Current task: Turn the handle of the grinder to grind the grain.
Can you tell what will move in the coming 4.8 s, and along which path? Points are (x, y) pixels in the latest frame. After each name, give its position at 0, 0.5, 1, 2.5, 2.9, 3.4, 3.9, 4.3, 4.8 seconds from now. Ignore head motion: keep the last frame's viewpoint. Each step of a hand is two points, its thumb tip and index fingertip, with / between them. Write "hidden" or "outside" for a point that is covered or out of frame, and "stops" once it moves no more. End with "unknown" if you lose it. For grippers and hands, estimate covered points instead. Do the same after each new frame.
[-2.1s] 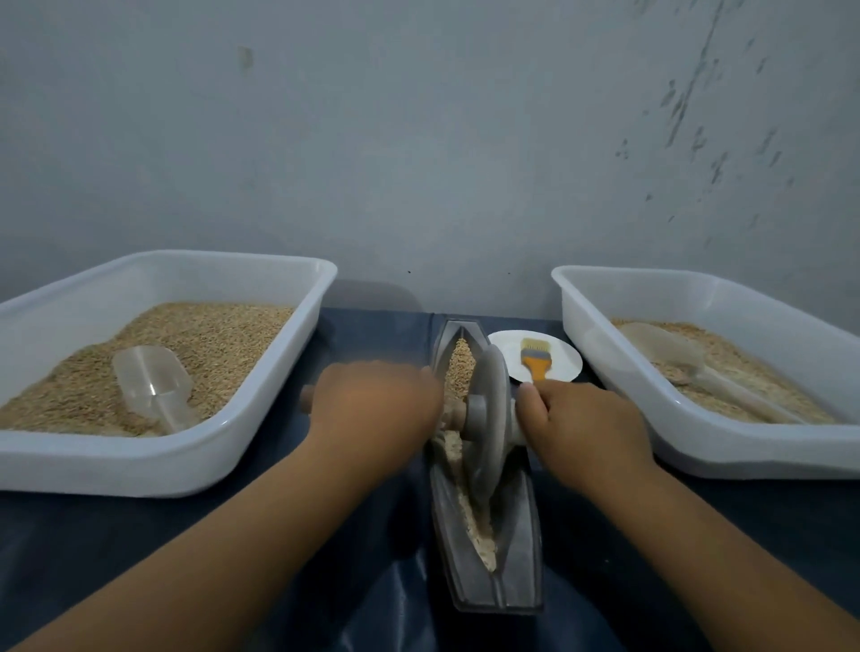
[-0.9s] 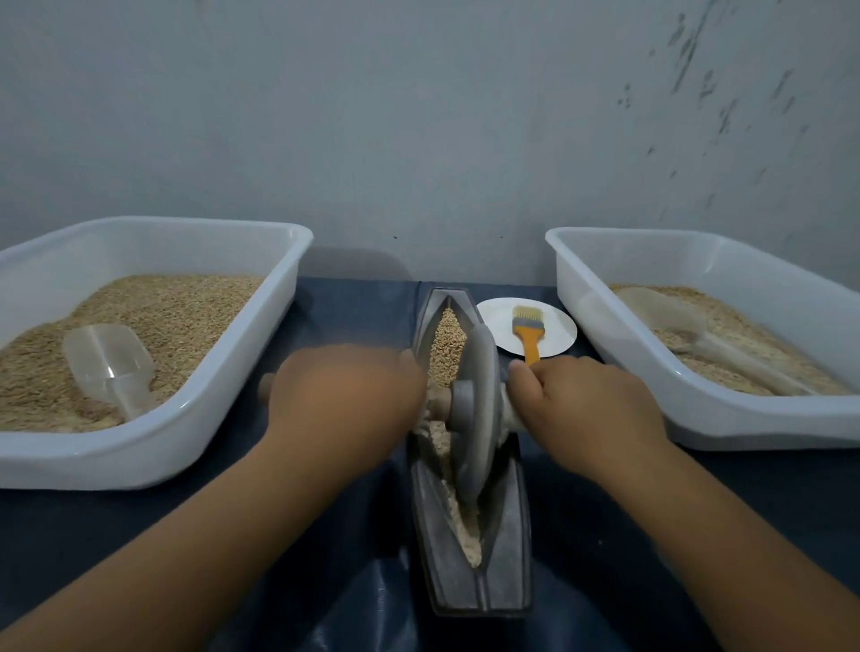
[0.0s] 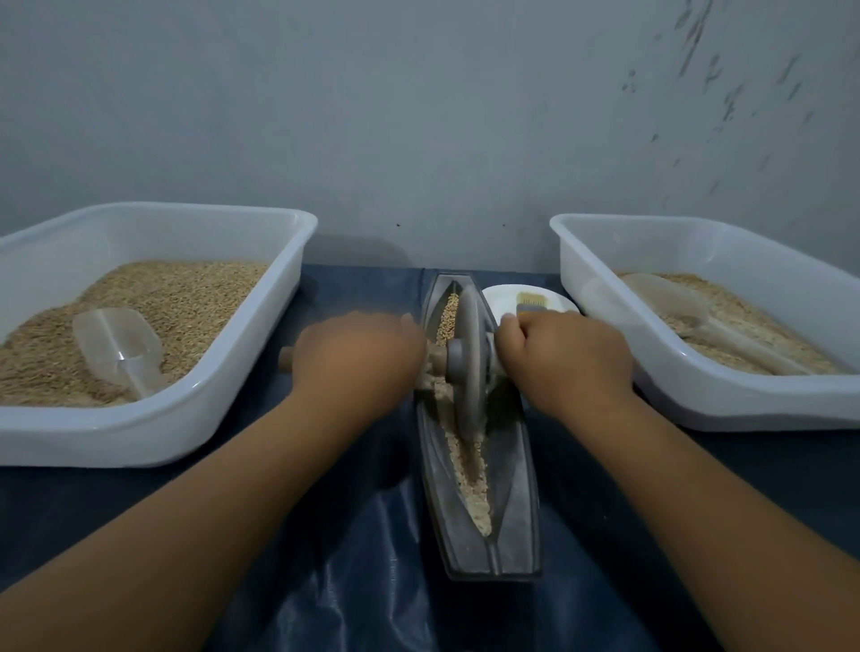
metal grinding wheel with wooden axle handle: (469, 359) (484, 395) (469, 328) (489, 395) (466, 308) (479, 387) (465, 322) (482, 396) (466, 307)
left hand: (404, 311)/(383, 359) (414, 333)/(379, 387) (407, 287)/(394, 310) (425, 333)/(384, 382) (402, 286)/(388, 306) (415, 331)/(383, 380) (416, 281)/(393, 319) (414, 345)/(382, 396) (413, 267)/(392, 301)
right hand: (512, 307)/(528, 357) (526, 350)/(553, 403) (508, 286)/(520, 333) (525, 343)/(564, 400) (504, 266)/(513, 308) (520, 335)/(551, 393) (500, 286)/(519, 327) (530, 354)/(561, 406) (501, 264)/(515, 306)

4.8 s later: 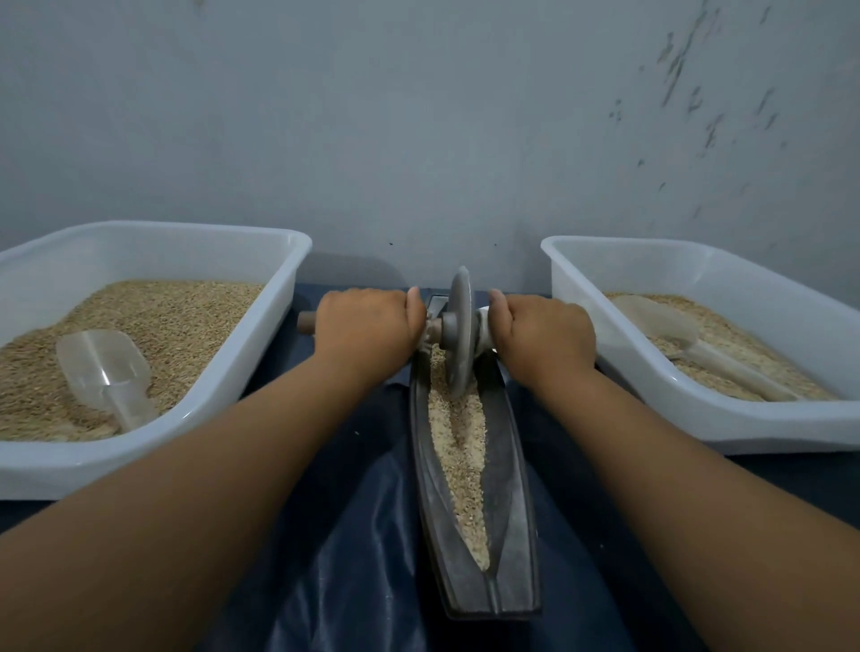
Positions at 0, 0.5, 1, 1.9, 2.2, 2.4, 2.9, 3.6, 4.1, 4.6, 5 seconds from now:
metal grinding wheel with wooden axle handle: (461, 331) (477, 423) (458, 332) (453, 326) (463, 395) (475, 438) (460, 334) (472, 383) (465, 375) (462, 373) (458, 357)
left hand: (408, 291)/(387, 325) (412, 371)/(371, 422) (407, 285)/(384, 321) (380, 297)/(372, 296) (379, 352)/(354, 399) (359, 387)/(328, 443) (361, 321)/(378, 265) (372, 349)/(381, 315) (361, 356)/(370, 317) (358, 357)/(370, 302) (355, 340)/(364, 292)
right hand: (495, 289)/(509, 330) (524, 378)/(551, 433) (496, 294)/(510, 331) (497, 282)/(519, 326) (515, 346)/(536, 391) (550, 382)/(594, 435) (523, 288)/(536, 333) (544, 332)/(558, 386) (539, 332)/(554, 381) (542, 324)/(550, 370) (536, 324)/(549, 354)

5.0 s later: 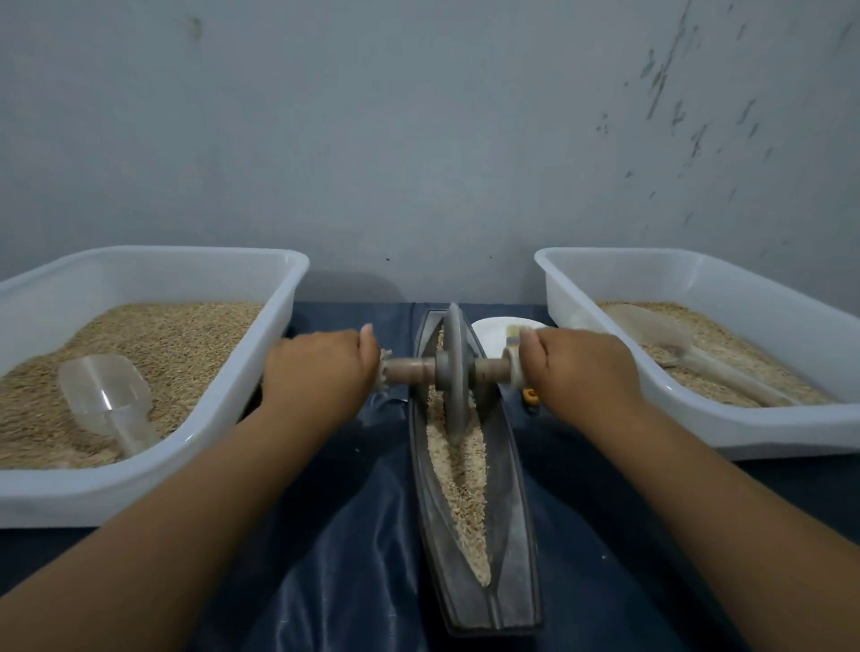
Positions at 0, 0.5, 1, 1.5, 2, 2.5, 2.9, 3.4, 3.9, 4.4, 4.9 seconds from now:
metal grinding wheel with wooden axle handle: (456, 371) (463, 415) (452, 375) (468, 423) (454, 363) (476, 433) (450, 360) (469, 428) (460, 373) (460, 406) (457, 378)
left hand: (353, 357)/(361, 309) (354, 400)/(343, 385) (342, 382)/(357, 319) (355, 386)/(345, 376) (341, 362)/(361, 299) (371, 387)/(348, 411) (386, 327)/(368, 346) (392, 364)/(360, 418) (386, 341)/(381, 330) (388, 356)/(363, 408) (394, 330)/(371, 360)
right hand: (531, 337)/(545, 365) (548, 357)/(567, 403) (531, 323)/(551, 362) (553, 360)/(577, 419) (529, 312)/(542, 355) (554, 376)/(578, 434) (507, 301)/(525, 346) (529, 368)/(556, 423) (519, 329)/(528, 368) (518, 342)/(544, 393) (518, 333)/(534, 373)

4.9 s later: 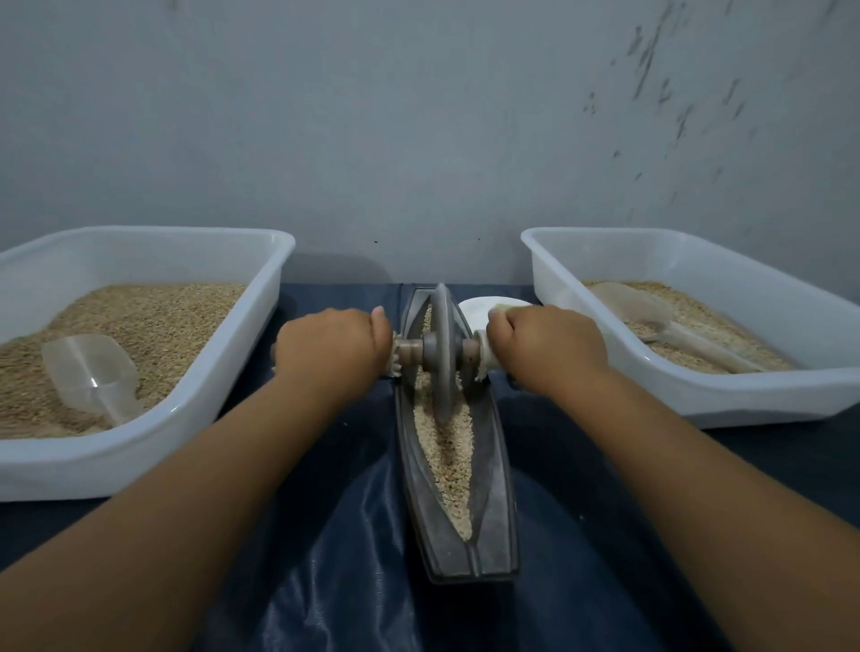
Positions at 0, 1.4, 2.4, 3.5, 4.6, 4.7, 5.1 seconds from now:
metal grinding wheel with wooden axle handle: (443, 352) (450, 369) (449, 409) (457, 393) (453, 388) (464, 413) (437, 369)
left hand: (380, 305)/(358, 336) (377, 312)/(362, 355) (364, 357)/(342, 417) (376, 334)/(360, 379) (377, 334)/(366, 367) (384, 356)/(354, 409) (369, 334)/(353, 373)
right hand: (503, 308)/(518, 347) (511, 317)/(520, 366) (512, 346)/(537, 395) (513, 334)/(526, 391) (505, 335)/(519, 375) (517, 353)/(541, 407) (488, 308)/(497, 346)

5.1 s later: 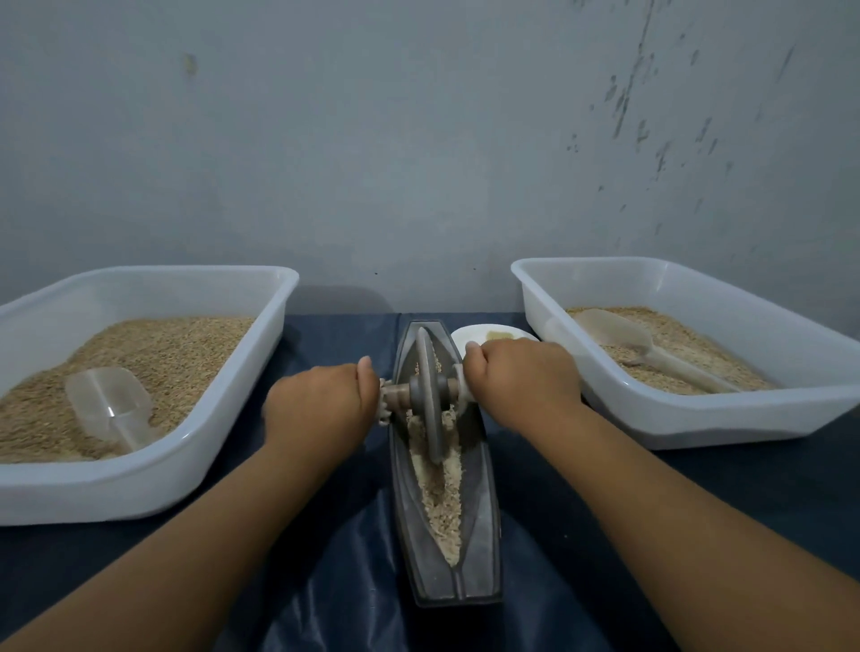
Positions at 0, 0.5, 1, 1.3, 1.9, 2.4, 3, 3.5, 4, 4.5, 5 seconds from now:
metal grinding wheel with wooden axle handle: (429, 394) (445, 441) (440, 425) (443, 429) (447, 444) (448, 433) (449, 420) (439, 397) (444, 428) (451, 448) (450, 429)
left hand: (365, 362)/(350, 399) (368, 407)/(338, 453) (368, 381)/(344, 430) (369, 384)/(341, 436) (370, 402)/(338, 450) (367, 380)/(354, 418) (377, 375)/(366, 393) (368, 353)/(361, 368) (369, 389)/(344, 433) (365, 397)/(337, 452) (372, 375)/(353, 419)
right hand: (474, 337)/(485, 372) (487, 374)/(524, 426) (480, 366)/(507, 411) (485, 367)/(511, 420) (482, 377)/(524, 431) (489, 376)/(517, 425) (488, 371)/(505, 419) (478, 348)/(489, 382) (481, 366)/(503, 419) (488, 388)/(522, 438) (489, 375)/(511, 423)

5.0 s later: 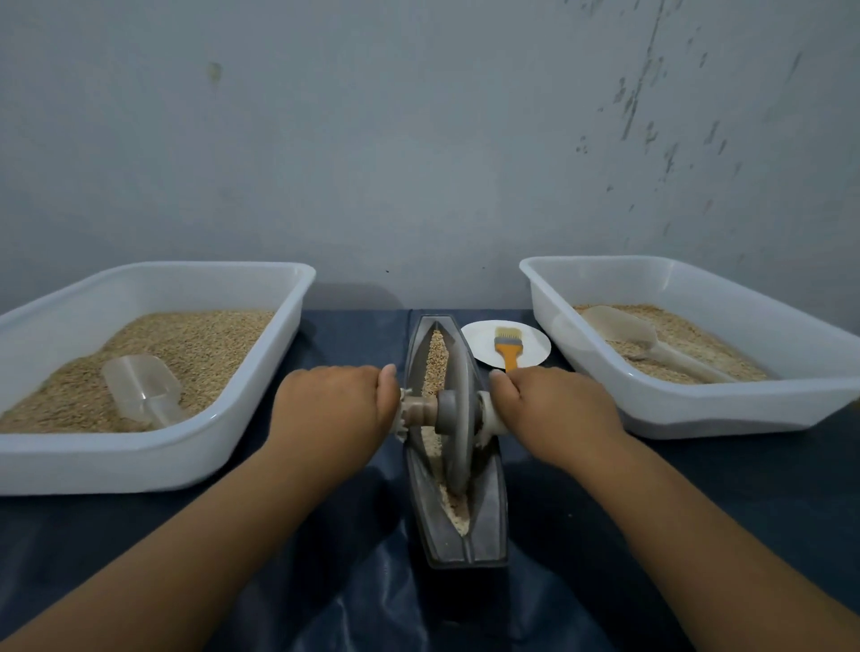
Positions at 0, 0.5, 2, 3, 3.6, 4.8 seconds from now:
metal grinding wheel with wooden axle handle: (460, 413) (448, 392) (449, 411) (452, 388) (449, 354) (449, 346)
left hand: (387, 361)/(369, 403) (381, 349)/(366, 385) (374, 373)/(356, 415) (388, 351)/(368, 372) (393, 320)/(381, 326) (395, 306)/(376, 327)
right hand: (497, 363)/(518, 410) (488, 346)/(501, 383) (483, 358)/(504, 394) (487, 346)/(501, 384) (484, 311)/(492, 351) (485, 303)/(492, 339)

